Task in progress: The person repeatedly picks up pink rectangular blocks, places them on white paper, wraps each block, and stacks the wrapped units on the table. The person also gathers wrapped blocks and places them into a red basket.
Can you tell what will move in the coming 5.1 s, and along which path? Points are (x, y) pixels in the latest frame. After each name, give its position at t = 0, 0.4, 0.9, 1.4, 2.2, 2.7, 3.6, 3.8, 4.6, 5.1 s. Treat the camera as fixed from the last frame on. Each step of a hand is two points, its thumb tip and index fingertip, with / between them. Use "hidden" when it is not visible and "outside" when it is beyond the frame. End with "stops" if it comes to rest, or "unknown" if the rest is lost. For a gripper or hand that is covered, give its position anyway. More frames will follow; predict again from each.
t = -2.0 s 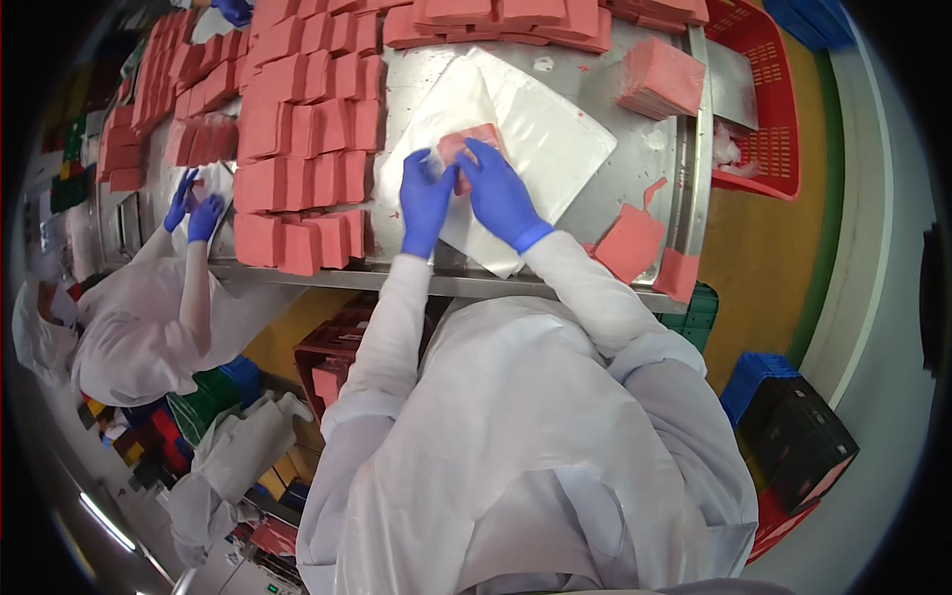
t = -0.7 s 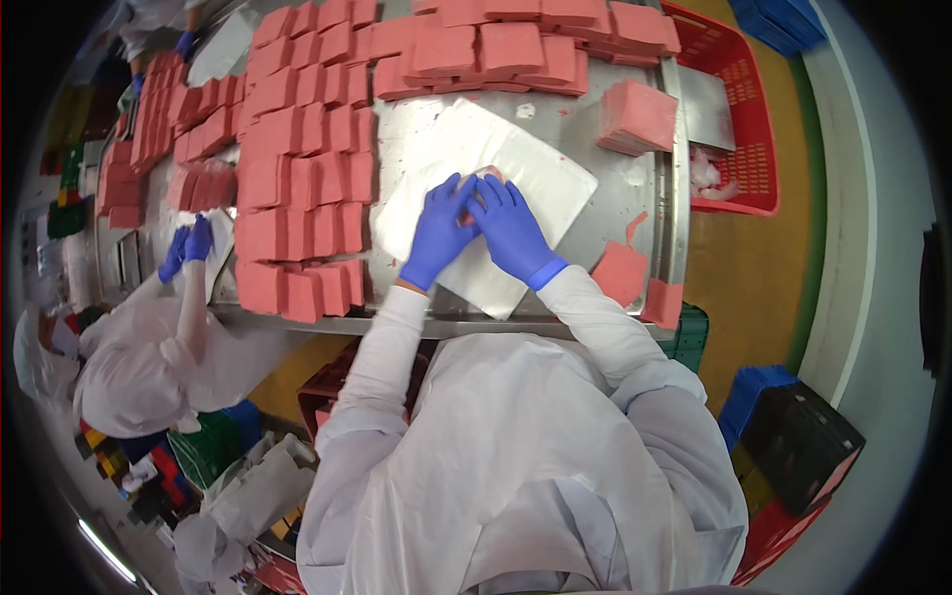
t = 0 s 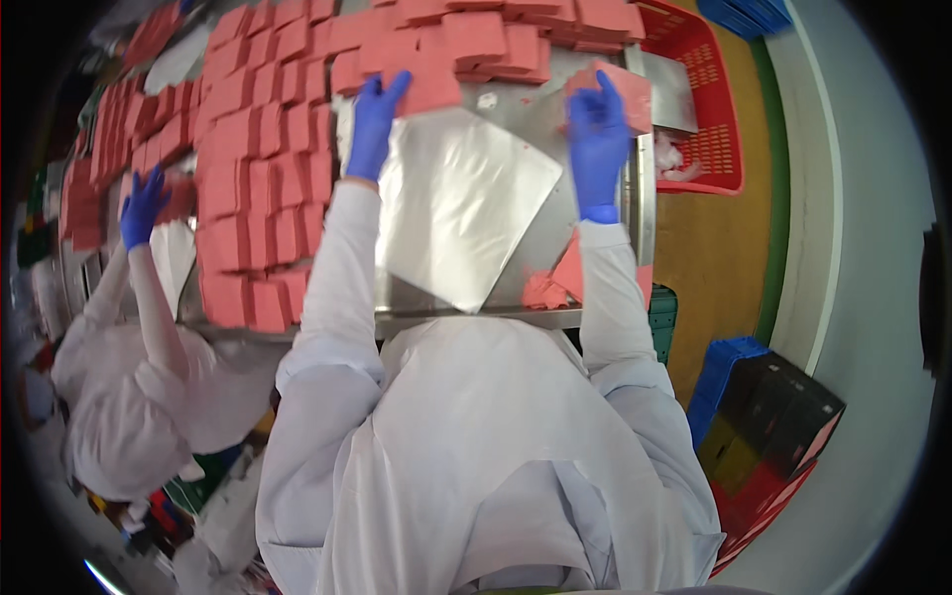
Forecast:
pink square block: (422, 82) (418, 116) (426, 199) (435, 191) (426, 194) (442, 188) (526, 125) (653, 74) (628, 87) (628, 87)
pink square block: (474, 36) (474, 36) (474, 36) (474, 36) (474, 36) (474, 36) (474, 36) (466, 36) (391, 166) (434, 200)
translucent wrapping sheet: (461, 205) (461, 205) (441, 206) (453, 195) (411, 186) (422, 162) (527, 125) (654, 74) (628, 87) (628, 87)
left hand: (398, 82)/(394, 80) (451, 271)/(436, 240) (456, 271)/(453, 251) (447, 193)/(423, 165) (355, 224)/(358, 227) (439, 193)/(416, 173) (451, 79)/(427, 54) (463, 33)/(437, 28) (466, 280)/(460, 274) (437, 240)/(427, 230)
right hand: (557, 104)/(572, 83) (417, 131)/(428, 69) (489, 232)/(491, 227) (489, 222)/(487, 193) (413, 220)/(405, 192) (436, 172)/(444, 146) (538, 129)/(556, 107) (665, 80)/(658, 74) (415, 167)/(420, 131) (478, 259)/(474, 240)

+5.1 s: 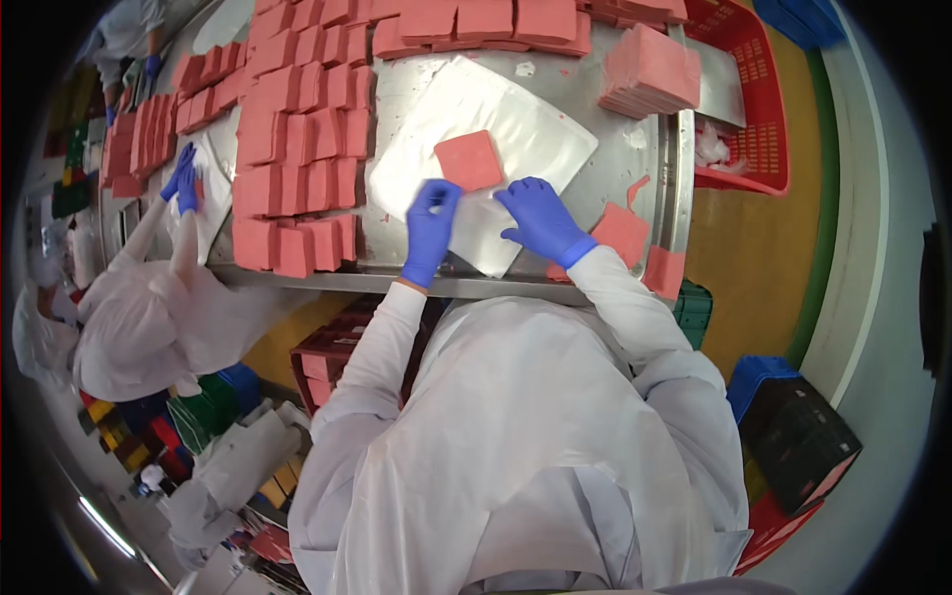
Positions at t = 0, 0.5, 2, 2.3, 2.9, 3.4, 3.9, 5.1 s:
pink square block: (469, 161) (474, 158) (479, 158) (472, 163) (558, 125) (661, 55) (592, 60) (380, 452)
stack of wrapped pink blocks: (650, 73) (650, 73) (650, 73) (650, 73) (650, 73) (658, 70) (593, 69) (379, 455)
translucent wrapping sheet: (479, 161) (484, 159) (464, 124) (467, 151) (561, 125) (662, 55) (592, 60) (373, 462)
left hand: (467, 200)/(459, 189) (470, 155)/(456, 134) (480, 162)/(456, 137) (464, 136)/(450, 132) (536, 108)/(543, 92) (660, 38)/(637, 24) (547, 70)/(560, 56) (383, 462)/(371, 467)
right hand: (507, 224)/(505, 205) (503, 222)/(511, 208) (483, 143)/(492, 123) (481, 140)/(473, 126) (569, 134)/(580, 108) (654, 116)/(643, 107) (631, 89)/(634, 77) (378, 428)/(381, 431)

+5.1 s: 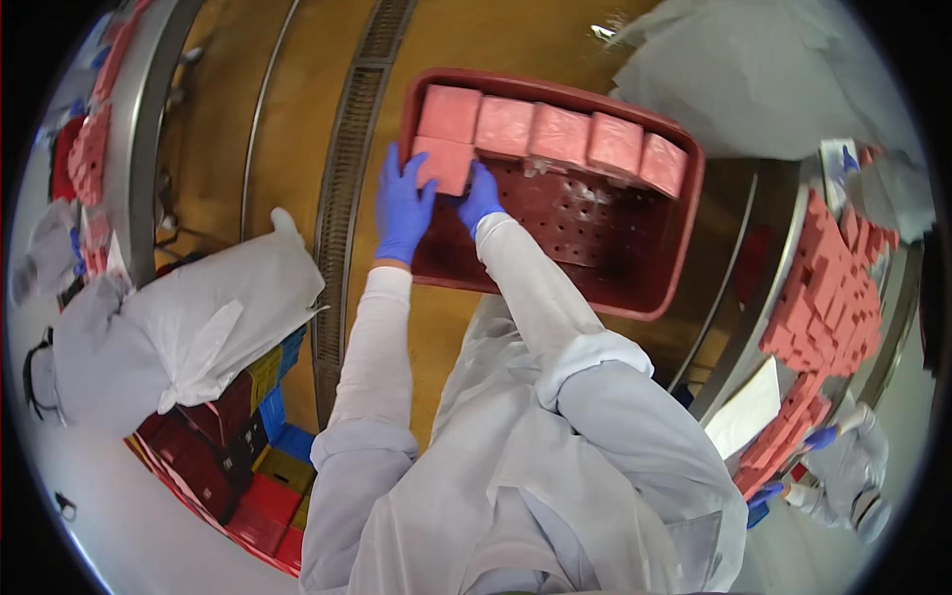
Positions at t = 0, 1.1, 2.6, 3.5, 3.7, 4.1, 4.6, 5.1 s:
pink square block: hidden (755, 438) (748, 436) (748, 436) (746, 432) (750, 425) (748, 426) (738, 424)
left hand: (435, 181)/(423, 150) (734, 389)/(742, 381) (760, 405)/(765, 400) (749, 407)/(760, 403) (733, 425)/(745, 424) (739, 407)/(757, 395) (751, 408)/(750, 401) (746, 414)/(752, 403)
right hand: (474, 158)/(459, 154) (760, 442)/(755, 438) (709, 437)/(712, 432) (718, 445)/(722, 448) (704, 436)/(710, 431) (744, 421)/(754, 421) (739, 406)/(746, 409) (734, 415)/(746, 414)

